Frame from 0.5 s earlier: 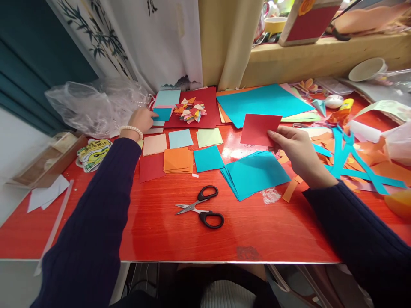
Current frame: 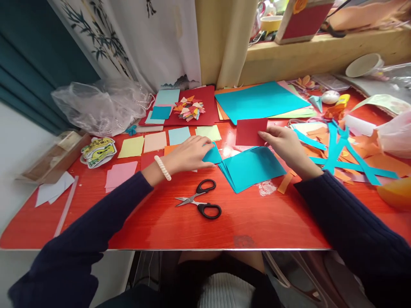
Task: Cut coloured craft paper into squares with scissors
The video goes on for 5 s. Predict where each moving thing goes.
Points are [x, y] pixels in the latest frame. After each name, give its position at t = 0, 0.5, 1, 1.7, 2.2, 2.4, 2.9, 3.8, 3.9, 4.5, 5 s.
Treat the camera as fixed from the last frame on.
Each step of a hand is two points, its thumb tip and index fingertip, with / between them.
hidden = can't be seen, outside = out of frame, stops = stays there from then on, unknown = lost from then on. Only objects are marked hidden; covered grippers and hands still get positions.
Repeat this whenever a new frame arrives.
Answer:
red paper square template: [251, 133] [268, 120] [260, 151] [254, 159] [251, 162] [252, 157] [252, 157] [255, 161] stops
stack of teal paper sheets: [252, 169] [255, 171] [254, 167] [252, 157] [251, 154] [250, 151] [248, 153] [251, 155] [251, 155] [249, 152] [250, 150]
left hand: [219, 168]/[217, 151] [243, 182]/[235, 162] [240, 156]/[248, 150] [232, 166]/[235, 139] [231, 166]/[233, 144] [234, 161]/[234, 146] unknown
right hand: [259, 133]/[263, 142] [277, 122]/[284, 132] [268, 150]/[268, 153] [263, 163]/[284, 133] [258, 163]/[266, 139] [263, 156]/[269, 143] [267, 155]/[262, 144] stops

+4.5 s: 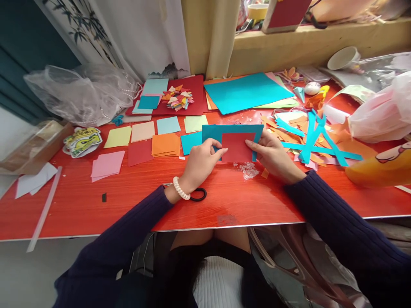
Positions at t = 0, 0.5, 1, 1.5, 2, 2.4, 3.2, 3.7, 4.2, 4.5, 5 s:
red paper square template: [238, 148] [238, 146] [221, 145] [219, 150] [217, 150] [217, 150] [218, 145] [220, 147] [220, 148] [219, 148] [214, 151]
left hand: [227, 147]/[221, 148] [230, 148]/[225, 153] [212, 147]/[205, 151] [215, 147]/[199, 160] [212, 155]/[198, 161] [211, 153]/[195, 160] [216, 149]/[193, 158] [217, 151]/[197, 162] [217, 152]/[198, 162] [221, 148]/[218, 156] [226, 152]/[217, 163]
right hand: [246, 141]/[244, 132] [246, 140]/[244, 132] [251, 138]/[248, 128] [250, 143]/[246, 134] [247, 146]/[242, 139] [247, 146]/[243, 144] [232, 155]/[231, 168] [225, 156]/[224, 158] [225, 158]/[223, 160] [225, 159]/[222, 160] [218, 161]/[216, 167]

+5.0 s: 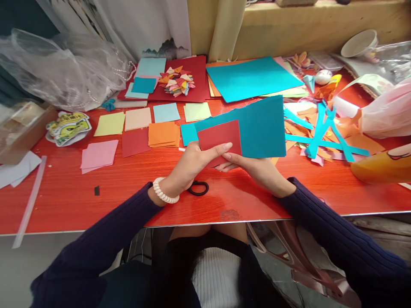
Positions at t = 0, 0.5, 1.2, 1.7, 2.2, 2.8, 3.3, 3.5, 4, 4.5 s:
red paper square template: [220, 142] [184, 127] [156, 120] [154, 119] [161, 124] [166, 128] [165, 128] [170, 132] [175, 135] [178, 138]
black-handled scissors: [195, 186] [195, 186] [189, 181] [208, 157] [205, 161] [206, 159] [204, 158] [205, 159] stops
stack of teal paper sheets: [243, 130] [203, 114] [172, 104] [169, 103] [176, 106] [180, 108] [179, 109] [184, 114] [188, 118] [191, 122]
left hand: [233, 144]/[222, 156] [197, 126]/[183, 133] [165, 116]/[168, 117] [164, 114]/[166, 120] [172, 120]/[171, 122] [178, 125]/[175, 130] [179, 126]/[178, 130] [183, 128]/[184, 138] [185, 131]/[186, 137] [189, 135]/[190, 142]
right hand: [224, 154]/[221, 160] [206, 168]/[203, 163] [202, 193]/[188, 176] [204, 172]/[201, 160] [193, 170]/[194, 162] [194, 166]/[198, 165] [191, 165]/[200, 169] [192, 164]/[202, 171] [190, 163]/[203, 170] [192, 160]/[205, 149]

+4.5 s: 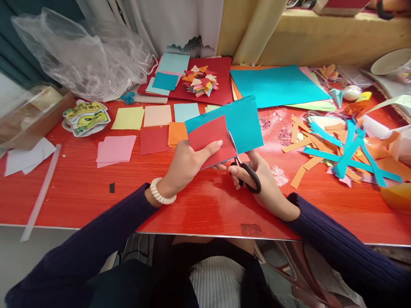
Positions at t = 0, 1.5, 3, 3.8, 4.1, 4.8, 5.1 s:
red paper square template: [211, 143] [218, 151] [223, 157] [228, 166] [237, 141] [226, 143] [221, 142]
black-handled scissors: [241, 166] [245, 163] [247, 162] [261, 149] [284, 142] [270, 147] [268, 145]
stack of teal paper sheets: [229, 127] [236, 132] [224, 136] [238, 147] [260, 131] [247, 135] [244, 134]
left hand: [226, 141]/[222, 148] [234, 150]/[232, 162] [242, 160]/[240, 158] [236, 165]/[231, 167] [240, 153]/[238, 155] [237, 154]/[234, 157] [236, 151]/[232, 156]
right hand: [225, 169]/[234, 157] [235, 159]/[238, 168] [236, 156]/[236, 160] [240, 153]/[252, 146] [254, 144]/[272, 140] [241, 151]/[255, 141] [243, 151]/[250, 139]

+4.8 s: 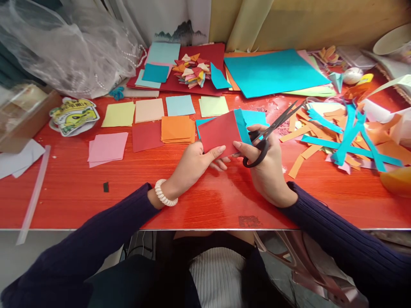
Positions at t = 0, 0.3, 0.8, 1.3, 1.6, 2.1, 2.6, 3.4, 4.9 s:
red paper square template: [220, 135] [214, 134] [193, 110] [202, 118] [202, 118] [204, 124] [206, 129] [209, 133] [216, 145]
black-handled scissors: [265, 136] [263, 134] [238, 156] [241, 155] [239, 154] [238, 154] [239, 154] stops
stack of teal paper sheets: [241, 125] [237, 124] [216, 96] [227, 106] [227, 106] [226, 108] [226, 113] [231, 118] [233, 130]
left hand: [231, 145]/[229, 149] [230, 142]/[227, 148] [207, 120]/[209, 133] [218, 130]/[217, 145] [218, 130]/[216, 146] [219, 132]/[215, 153] [222, 136]/[213, 156] [226, 143]/[216, 155] [230, 154]/[220, 164]
right hand: [235, 143]/[250, 132] [237, 142]/[245, 130] [222, 164]/[223, 158] [225, 162]/[225, 158] [226, 159]/[229, 162] [227, 156]/[237, 170] [225, 158]/[227, 162] [224, 158]/[230, 131] [228, 153]/[233, 130]

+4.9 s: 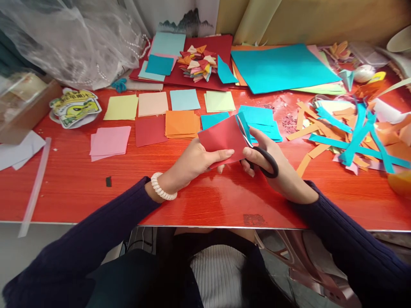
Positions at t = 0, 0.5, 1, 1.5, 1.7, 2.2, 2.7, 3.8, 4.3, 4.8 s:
red paper square template: [223, 141] [224, 142] [225, 143] [225, 139] [216, 133] [186, 115] [181, 107] [210, 126] [141, 168] hidden
black-handled scissors: [252, 149] [252, 149] [251, 150] [251, 153] [255, 144] [211, 178] stops
stack of teal paper sheets: [243, 125] [242, 127] [243, 127] hidden hidden hidden hidden [233, 127] [231, 116] [221, 123]
left hand: [239, 150]/[227, 160] [242, 151]/[230, 161] [240, 152]/[233, 160] [241, 151]/[230, 160] [232, 146]/[216, 157] [199, 128]/[192, 133] [196, 119]/[190, 132] [203, 124]/[192, 130] [126, 163]/[123, 146] [214, 130]/[214, 119]
right hand: [237, 149]/[240, 126] [235, 152]/[240, 125] [234, 151]/[240, 124] [233, 151]/[239, 126] [242, 145]/[252, 116] [222, 183]/[212, 171] [226, 162]/[226, 153] [218, 128]/[222, 139] [232, 115]/[247, 123] [258, 106]/[259, 103]

